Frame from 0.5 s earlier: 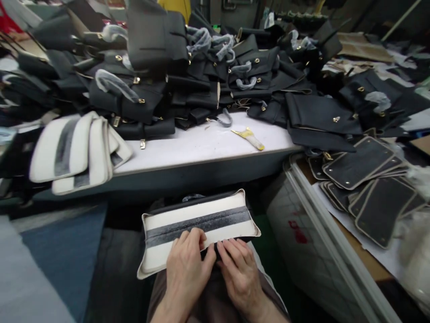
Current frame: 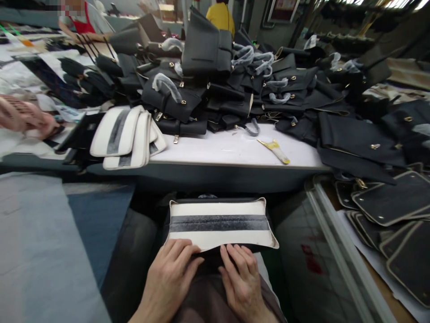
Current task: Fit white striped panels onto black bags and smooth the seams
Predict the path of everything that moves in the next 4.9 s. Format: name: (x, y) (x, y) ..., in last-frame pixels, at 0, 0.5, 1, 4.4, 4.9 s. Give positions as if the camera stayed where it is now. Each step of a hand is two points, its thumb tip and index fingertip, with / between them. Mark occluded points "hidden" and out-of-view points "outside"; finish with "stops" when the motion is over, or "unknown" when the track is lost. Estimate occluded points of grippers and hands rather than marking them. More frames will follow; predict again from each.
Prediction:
black bag with white striped panel: (219, 224) (218, 225) (215, 223) (218, 213) (225, 207)
left hand: (196, 257)/(197, 255) (192, 254)/(192, 258) (192, 246)/(190, 253) (268, 250)/(283, 227) (265, 247)/(278, 228)
right hand: (228, 269)/(222, 251) (222, 269)/(215, 252) (210, 267)/(201, 251) unknown

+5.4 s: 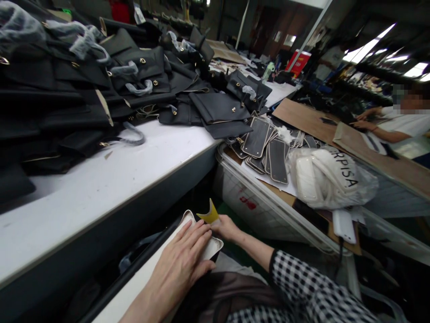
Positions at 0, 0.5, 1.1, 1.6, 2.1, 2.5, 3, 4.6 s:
black bag with white striped panel: (141, 283) (146, 278) (149, 270) (152, 265) (152, 263) (152, 263) (151, 265) (134, 302)
yellow forked scraper tool: (211, 216) (233, 254) (229, 253) (228, 253) (223, 255) (223, 256) (223, 253) (249, 264)
left hand: (213, 262)/(213, 235) (213, 263)/(216, 240) (215, 262)/(216, 238) (215, 262)/(215, 237) (209, 257)/(215, 238) (206, 252)/(215, 238) (201, 253)/(210, 239) (212, 251)/(214, 226)
right hand: (216, 227)/(216, 222) (232, 251)/(242, 257) (228, 249)/(238, 255) (227, 251)/(237, 257) (223, 253)/(231, 265) (220, 253)/(228, 270) (219, 251)/(228, 265) (239, 276)/(248, 295)

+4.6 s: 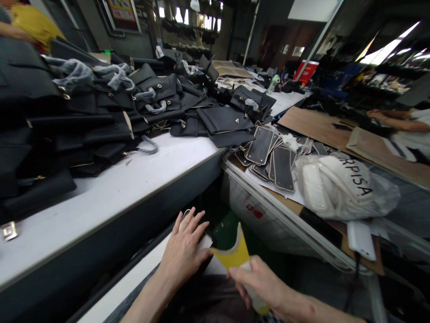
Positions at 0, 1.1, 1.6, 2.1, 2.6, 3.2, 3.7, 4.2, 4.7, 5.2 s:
black bag with white striped panel: (138, 281) (177, 252) (177, 249) (172, 258) (178, 255) (177, 250) (177, 251) (178, 253) (175, 248) (173, 243)
yellow forked scraper tool: (239, 260) (181, 204) (184, 206) (187, 208) (205, 205) (197, 208) (197, 209) (198, 213) (192, 207) (197, 207)
left hand: (207, 248)/(210, 224) (180, 214)/(187, 212) (181, 213)/(188, 223) (181, 216)/(188, 220) (185, 218)/(180, 205) (184, 215)/(186, 221) (184, 215)/(177, 227) (183, 216)/(176, 229) unknown
right hand: (228, 269)/(236, 290) (178, 209)/(180, 220) unknown

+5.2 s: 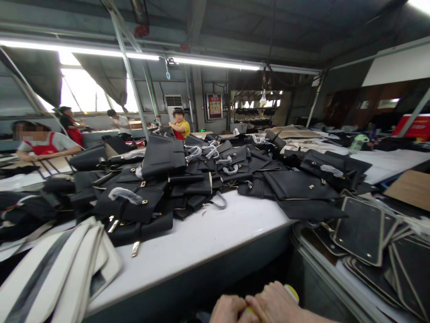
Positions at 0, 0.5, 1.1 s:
yellow forked scraper tool: (269, 305) outside outside
left hand: (254, 322)/outside (255, 301)/outside (263, 298)/outside
right hand: (251, 303)/(258, 312) (258, 310)/(259, 315) (265, 313)/(263, 318)

